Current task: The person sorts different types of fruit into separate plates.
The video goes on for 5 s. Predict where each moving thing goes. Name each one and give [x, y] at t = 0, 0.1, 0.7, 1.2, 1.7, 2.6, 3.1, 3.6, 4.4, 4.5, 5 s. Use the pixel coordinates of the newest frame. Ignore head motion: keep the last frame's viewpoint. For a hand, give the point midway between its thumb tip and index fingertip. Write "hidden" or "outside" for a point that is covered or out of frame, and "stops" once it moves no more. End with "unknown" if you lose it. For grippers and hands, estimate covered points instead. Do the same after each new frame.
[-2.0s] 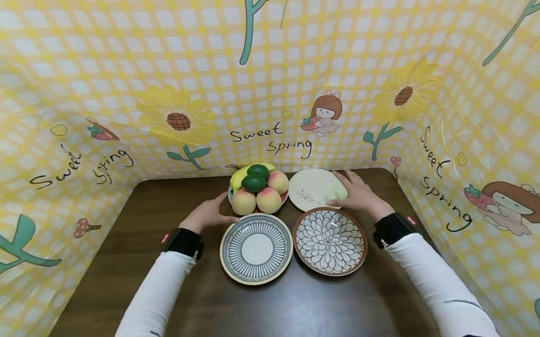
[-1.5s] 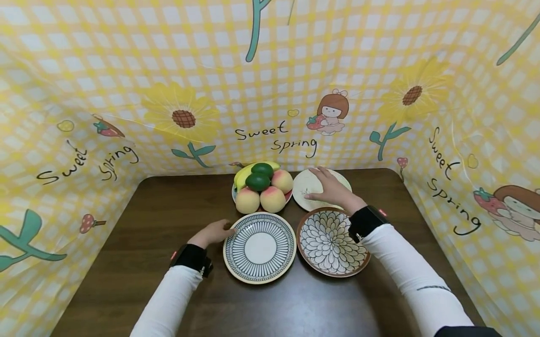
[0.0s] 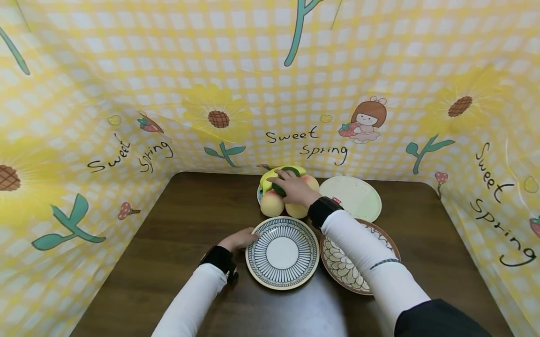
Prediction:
green avocado: [279, 187] [279, 187] [280, 188] [279, 187] [280, 187] [277, 212] [277, 230] [279, 237] stops
right hand: [268, 188] [267, 188] [267, 188] [267, 189] [264, 190] [263, 216] [265, 232] [267, 241] [268, 242] [268, 241] [269, 236]

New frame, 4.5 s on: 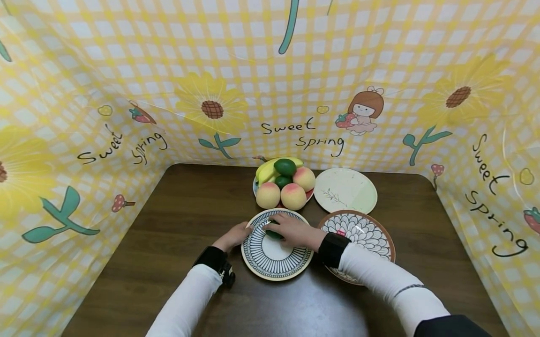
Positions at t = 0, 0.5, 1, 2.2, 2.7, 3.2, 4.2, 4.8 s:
green avocado: [285, 167] [285, 167] [285, 167] [281, 168] [281, 168] [281, 168] [279, 172] [278, 183]
right hand: [263, 234] [264, 229] [263, 189] [265, 169] [267, 168] [267, 168] [265, 173] [264, 184]

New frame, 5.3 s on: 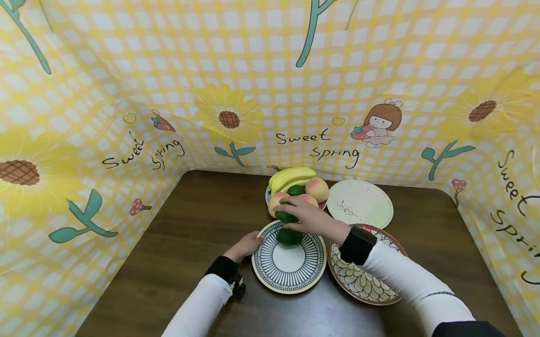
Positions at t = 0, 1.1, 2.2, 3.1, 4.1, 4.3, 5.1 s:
green avocado: [287, 215] [296, 267] [297, 270] [301, 273] stops
right hand: [271, 217] [281, 271] [284, 274] [285, 265] [321, 198] [314, 193] [298, 170]

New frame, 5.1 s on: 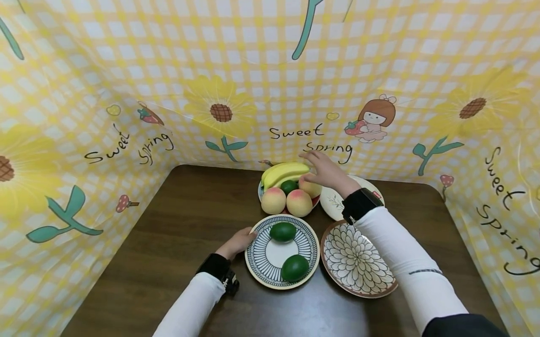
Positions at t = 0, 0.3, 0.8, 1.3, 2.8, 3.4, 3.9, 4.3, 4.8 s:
green avocado: [289, 186] [289, 186] [289, 186] [286, 185] [284, 184] [286, 181] [290, 171] [283, 177] [271, 210]
right hand: [292, 166] [288, 166] [277, 178] [275, 183] [274, 186] [275, 182] [278, 171] [267, 178] [257, 212]

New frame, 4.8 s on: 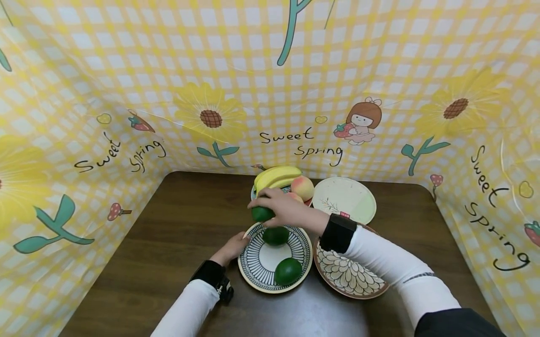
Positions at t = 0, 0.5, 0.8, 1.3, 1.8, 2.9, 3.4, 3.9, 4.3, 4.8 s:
green avocado: [262, 213] [259, 249] [260, 257] [259, 261] [259, 265] [258, 259] stops
left hand: [242, 235] [244, 235] [243, 235] [243, 235] [242, 235] [243, 234] [244, 233] [244, 233] [247, 205] [266, 196]
right hand: [247, 216] [246, 251] [247, 258] [248, 265] [250, 270] [299, 230] [380, 241] [376, 254] stops

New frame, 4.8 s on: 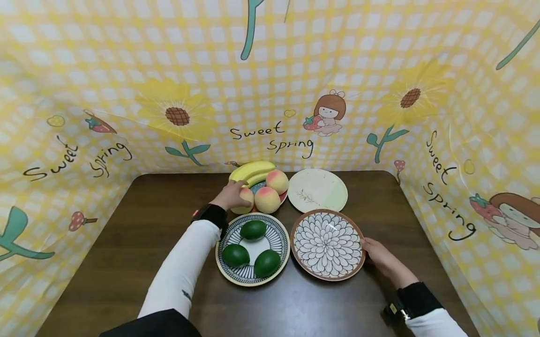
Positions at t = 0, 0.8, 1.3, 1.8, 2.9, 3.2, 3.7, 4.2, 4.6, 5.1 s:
peach: [242, 200] [244, 200] [243, 198] [246, 188] [303, 203] [319, 210] [335, 224] [348, 240] stops
left hand: [241, 193] [245, 197] [244, 195] [245, 185] [303, 203] [318, 209] [334, 223] [345, 238] stops

